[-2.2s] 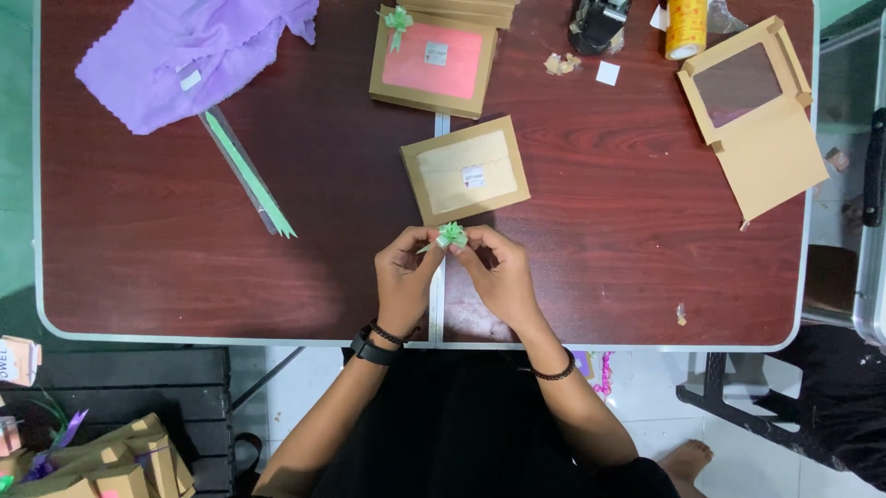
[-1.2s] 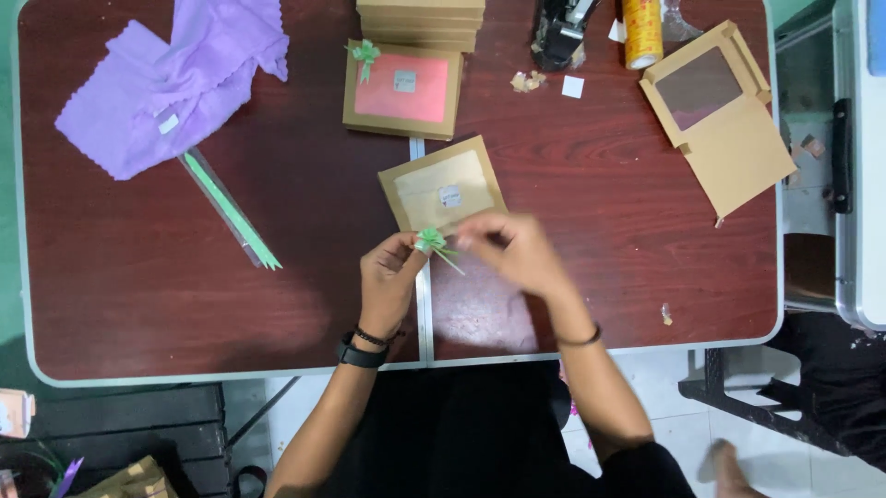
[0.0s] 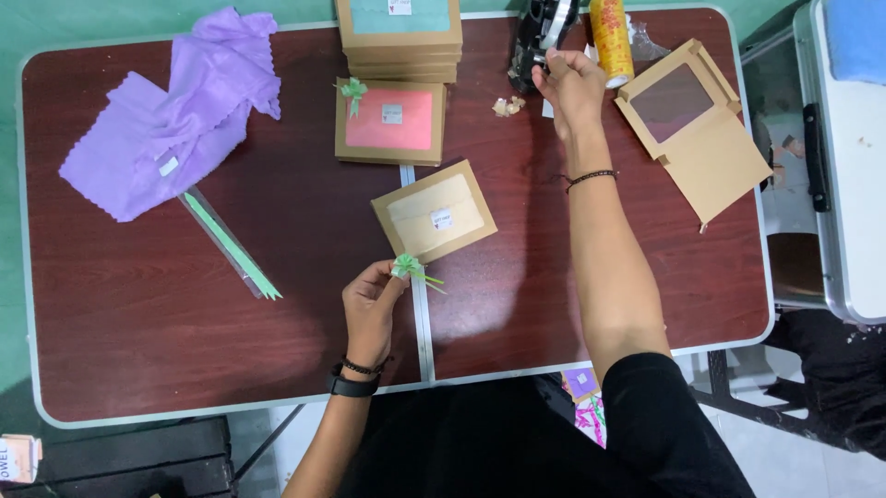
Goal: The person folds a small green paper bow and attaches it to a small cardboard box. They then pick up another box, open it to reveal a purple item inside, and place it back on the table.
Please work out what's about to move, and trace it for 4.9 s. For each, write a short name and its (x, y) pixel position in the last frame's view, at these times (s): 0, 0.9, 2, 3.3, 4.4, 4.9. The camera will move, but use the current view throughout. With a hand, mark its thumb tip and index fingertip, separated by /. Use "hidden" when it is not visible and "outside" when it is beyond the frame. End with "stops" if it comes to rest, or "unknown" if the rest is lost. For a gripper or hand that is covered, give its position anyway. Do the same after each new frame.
small green ribbon bow: (406, 267) (394, 262) (402, 200) (400, 200) (399, 200) (392, 204)
left hand: (405, 275)/(409, 268) (392, 271)/(396, 273) (402, 206)/(402, 207) (401, 211)/(401, 221) (400, 212)/(400, 217) (397, 217)/(395, 223)
right hand: (548, 50)/(552, 64) (546, 83)/(541, 92) (396, 215)/(382, 169) (409, 205)/(400, 196) (408, 205)/(397, 182) (402, 208)/(389, 185)

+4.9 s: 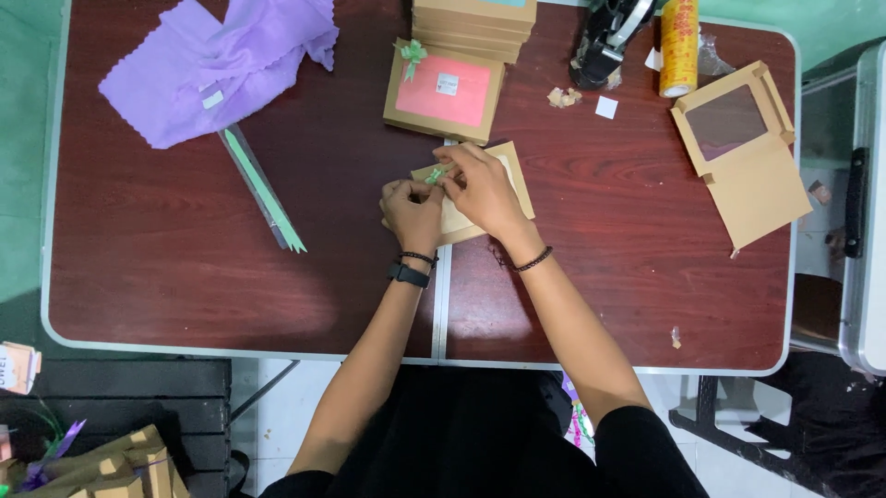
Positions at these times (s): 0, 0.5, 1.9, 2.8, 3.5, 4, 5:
right hand: (445, 180)/(437, 154) (447, 178)/(437, 153) (457, 187)/(447, 187) (454, 190)/(446, 165) (456, 183)/(441, 151) (455, 188)/(440, 148) (444, 185)/(422, 135)

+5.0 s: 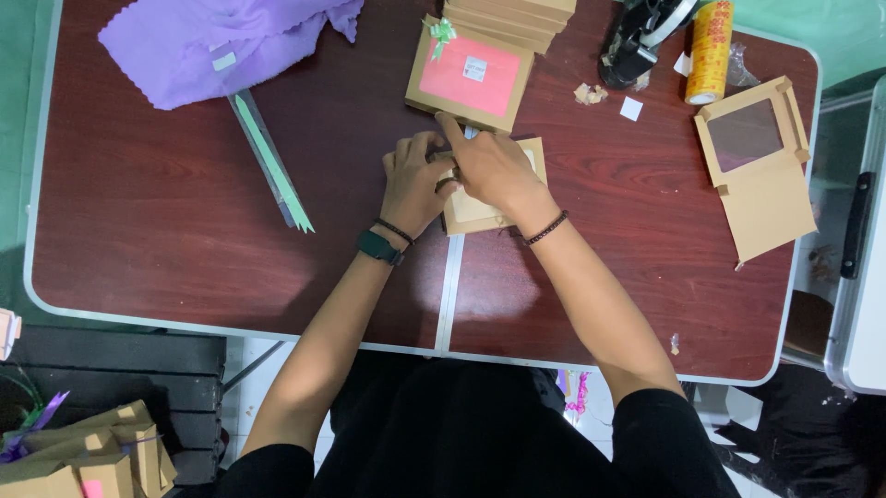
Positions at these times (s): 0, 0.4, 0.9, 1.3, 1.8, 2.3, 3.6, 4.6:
small green ribbon bow: (453, 166) (454, 158) (463, 160) (464, 170) (474, 174) (466, 175) stops
right hand: (467, 174)/(448, 120) (460, 174)/(458, 120) (461, 177)/(469, 116) (478, 185)/(485, 140) (475, 181)/(470, 168) (472, 183)/(473, 181) (471, 191)/(470, 162) (470, 188)/(471, 177)

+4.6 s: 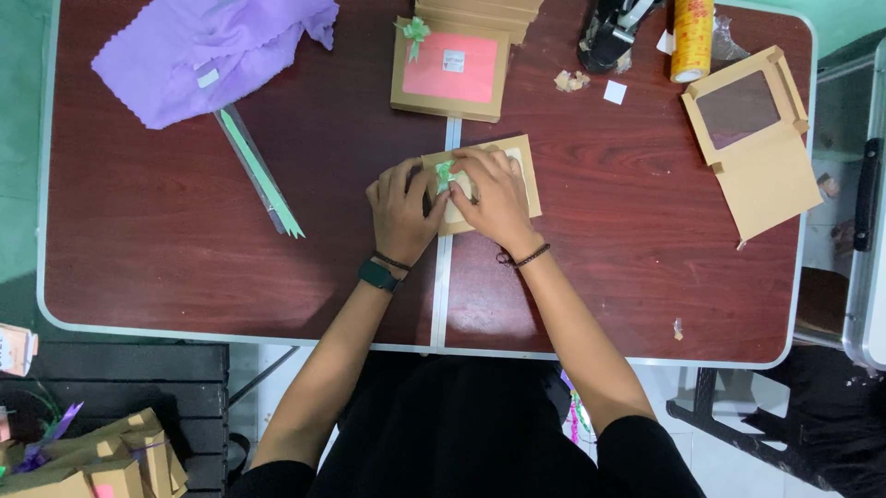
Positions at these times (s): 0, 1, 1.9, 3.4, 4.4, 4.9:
right hand: (451, 183)/(451, 172) (452, 184)/(453, 176) (477, 167)/(472, 165) (477, 169)/(470, 164) (442, 139)/(439, 138) (477, 155)/(478, 151)

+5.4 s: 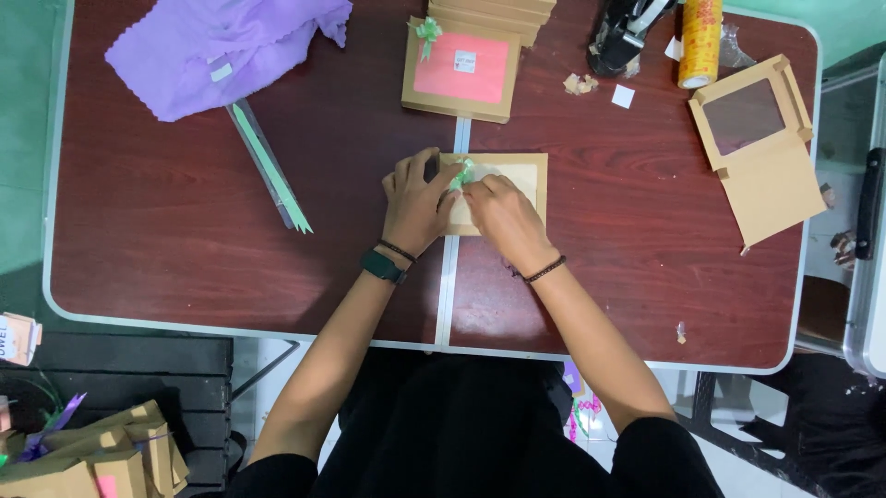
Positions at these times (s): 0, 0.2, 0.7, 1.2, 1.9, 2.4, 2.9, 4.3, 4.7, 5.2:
left hand: (454, 193)/(459, 168) (452, 192)/(458, 168) (451, 194)/(455, 186) (459, 199)/(460, 188) (459, 188)/(461, 188) (467, 190)/(464, 190) (458, 185)/(459, 188) (456, 174)/(457, 177) (452, 163)/(459, 161) (458, 154)/(463, 159)
right hand: (466, 195)/(468, 195) (464, 196)/(466, 198) (463, 197)/(461, 186) (463, 197)/(465, 181) (470, 193)/(472, 188) (483, 172)/(482, 166) (483, 178)/(476, 165) (475, 181)/(467, 176) stops

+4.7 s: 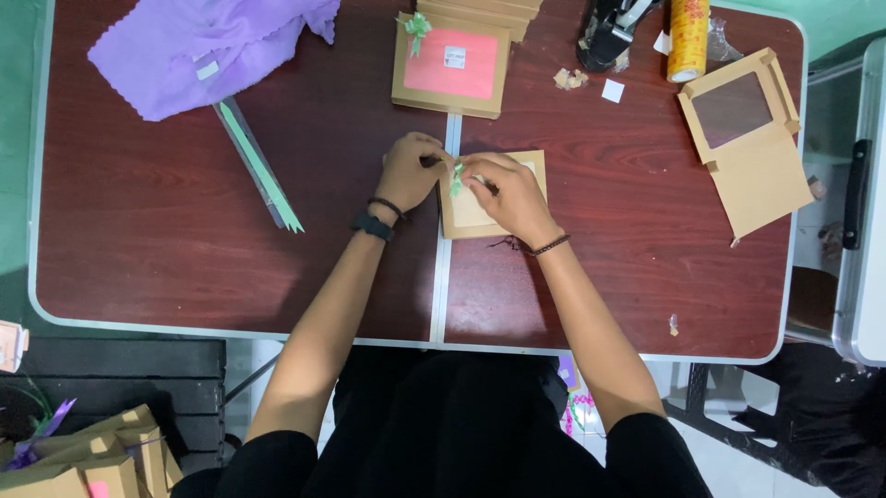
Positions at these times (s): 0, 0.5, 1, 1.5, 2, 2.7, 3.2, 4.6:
small green ribbon bow: (457, 176) (456, 175) (462, 171) (463, 170) (464, 166) (469, 162) stops
left hand: (444, 159)/(451, 157) (450, 149)/(455, 154) (458, 153)/(462, 146) (456, 154)/(460, 152) (452, 141)/(456, 132) (466, 183)/(471, 170) (467, 179)/(469, 175) (469, 167)/(466, 166)
right hand: (469, 178)/(461, 175) (471, 175)/(461, 171) (465, 149)/(462, 140) (468, 149)/(460, 145) (475, 151)/(471, 152) (475, 149)/(473, 147) (479, 151)/(476, 149) (473, 183)/(474, 183)

